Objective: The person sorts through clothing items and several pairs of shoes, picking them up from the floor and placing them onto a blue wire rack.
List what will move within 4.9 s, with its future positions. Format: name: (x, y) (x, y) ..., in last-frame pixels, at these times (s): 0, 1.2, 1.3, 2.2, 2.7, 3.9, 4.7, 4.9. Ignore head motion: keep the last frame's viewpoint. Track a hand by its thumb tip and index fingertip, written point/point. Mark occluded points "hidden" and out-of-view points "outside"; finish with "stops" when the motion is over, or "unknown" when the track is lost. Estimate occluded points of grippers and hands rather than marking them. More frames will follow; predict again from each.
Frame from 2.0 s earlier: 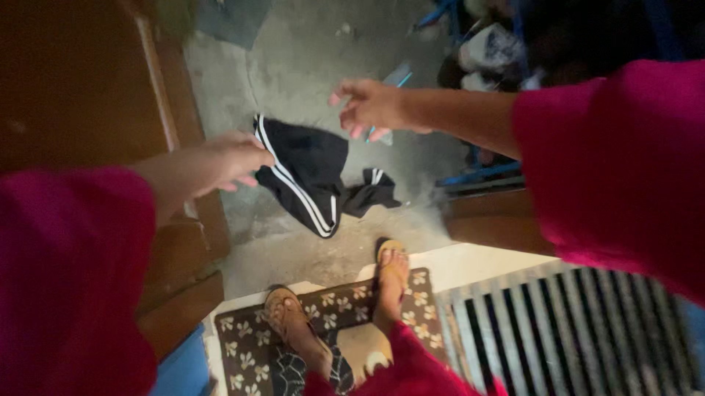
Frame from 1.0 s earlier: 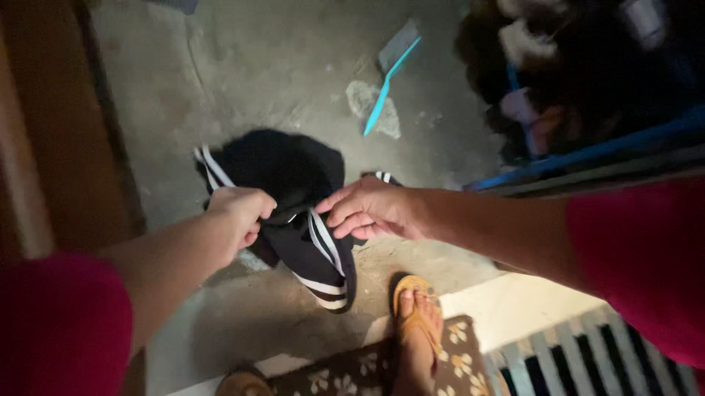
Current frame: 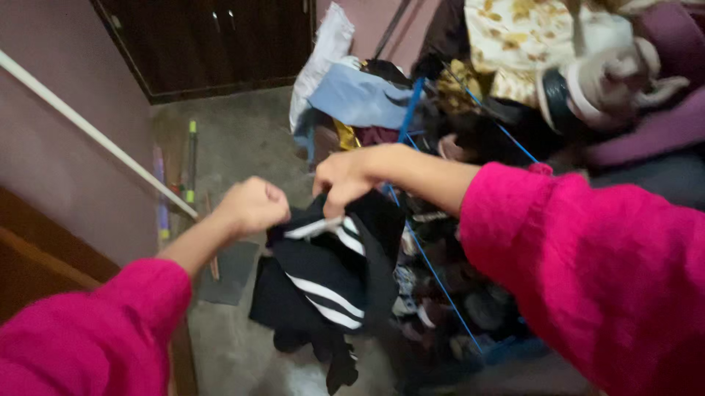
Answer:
black garment with white stripes: (322, 280) outside outside (199, 113) (199, 113) hidden hidden hidden
left hand: (285, 217)/(285, 220) outside outside outside outside (331, 42)/(334, 57) (401, 97)/(424, 102) (385, 108)/(405, 117)
right hand: (337, 224)/(330, 211) outside outside outside outside outside (421, 92)/(428, 92) (423, 110)/(439, 105)

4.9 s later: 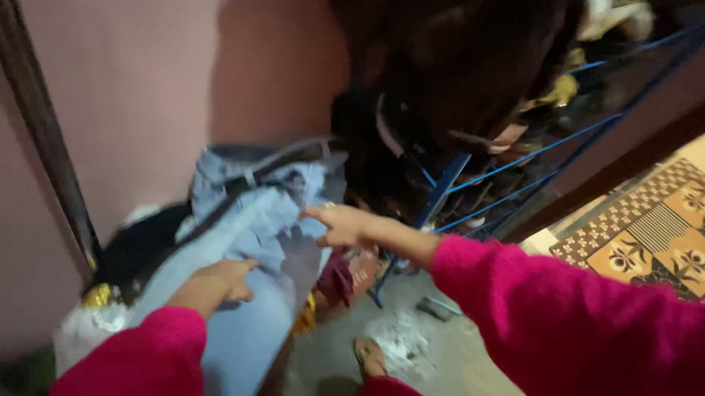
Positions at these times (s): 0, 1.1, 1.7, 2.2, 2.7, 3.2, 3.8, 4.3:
light blue jeans with belt: (248, 253) (248, 253) (268, 241) (66, 392) hidden hidden hidden hidden
left hand: (241, 302)/(250, 267) (292, 257)/(281, 200) (293, 199)/(274, 217) outside unknown
right hand: (321, 245)/(299, 217) (317, 208)/(321, 200) (328, 183)/(320, 156) (101, 318)/(80, 291) unknown

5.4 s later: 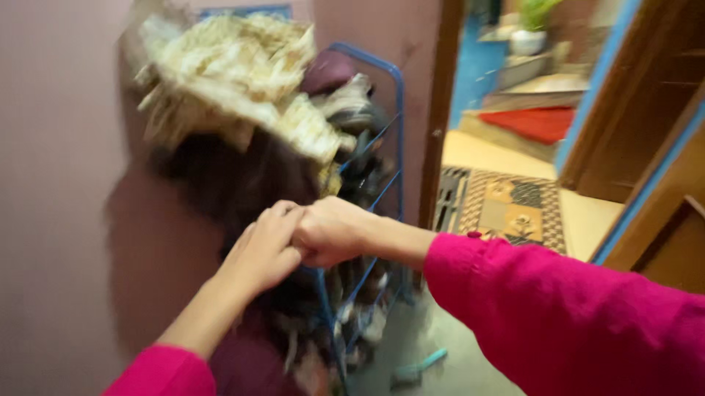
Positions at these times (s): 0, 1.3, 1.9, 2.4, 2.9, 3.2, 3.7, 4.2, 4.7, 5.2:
cream garment with yellow floral print: (240, 82) (246, 103) (228, 123) (206, 100) outside outside outside outside outside outside
left hand: (296, 252)/(303, 217) (229, 107)/(212, 88) (254, 64)/(258, 75) outside outside unknown
right hand: (308, 260)/(315, 252) (236, 109)/(227, 80) (285, 105)/(286, 56) (268, 93)/(260, 90) (193, 152)/(187, 149) (108, 241)/(109, 233) (79, 346)/(88, 335) outside outside outside

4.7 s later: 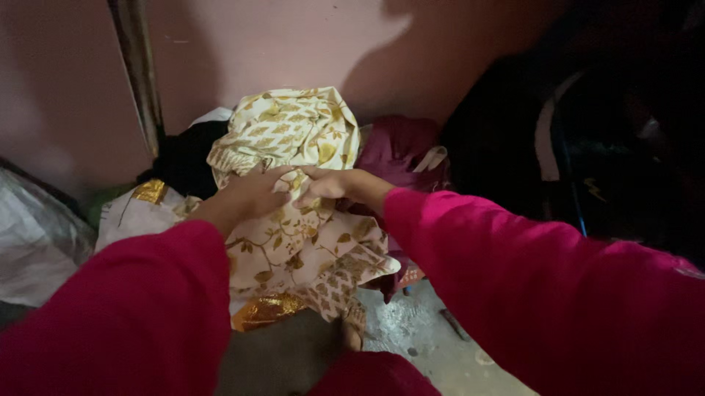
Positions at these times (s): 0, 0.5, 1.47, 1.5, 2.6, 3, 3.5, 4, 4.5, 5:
cream garment with yellow floral print: (295, 204) (295, 187) (301, 109) stops
left hand: (290, 196)/(289, 164) (296, 232)/(299, 180) unknown
right hand: (294, 207)/(306, 164) (325, 223)/(323, 170) unknown

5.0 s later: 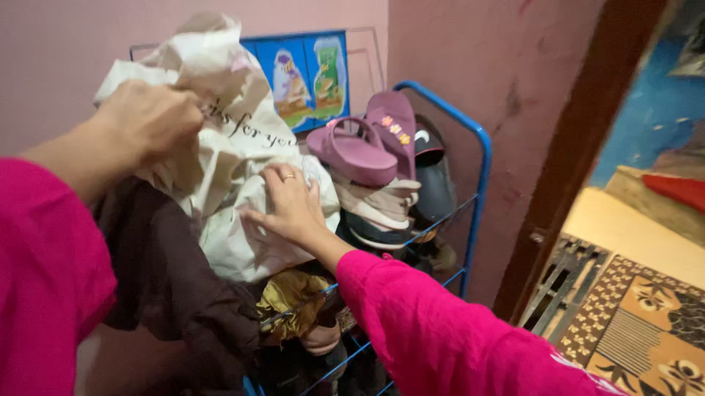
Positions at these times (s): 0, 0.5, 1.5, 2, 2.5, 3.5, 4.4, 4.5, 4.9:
cream tote bag with lettering: (220, 148) (210, 168) (226, 150) (245, 165) (273, 178) (347, 282) outside outside outside
left hand: (177, 126)/(176, 121) (187, 168)/(188, 169) (193, 142)/(187, 136) (235, 165)/(235, 167) (287, 220)/(287, 219) (309, 350)/(318, 349) outside outside outside
right hand: (250, 209)/(261, 173) (285, 226)/(290, 216) (254, 225)/(270, 211) (253, 236)/(276, 218) (278, 243)/(287, 235) (328, 360)/(347, 363) outside outside outside

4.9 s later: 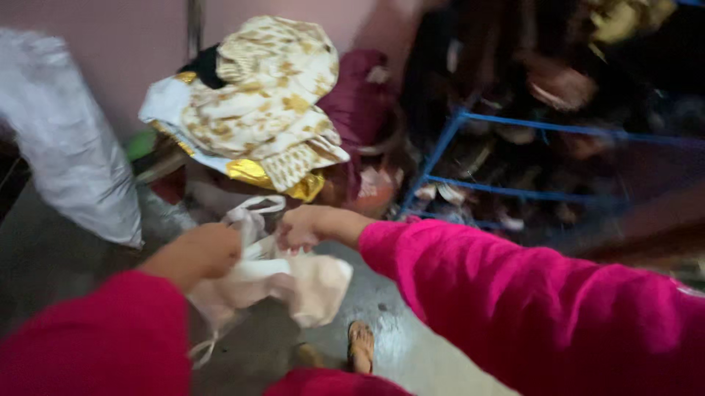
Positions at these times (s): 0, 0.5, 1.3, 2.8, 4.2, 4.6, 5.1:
cream tote bag with lettering: (270, 275) (29, 345) outside hidden hidden hidden hidden
dark brown garment: outside outside outside outside outside (464, 7) (255, 42)
left hand: (228, 255)/(232, 256) outside (24, 168)/(45, 173) outside outside outside outside
right hand: (287, 247)/(282, 250) (102, 238)/(114, 242) (30, 185)/(26, 164) outside (544, 42)/outside (552, 36)/outside outside

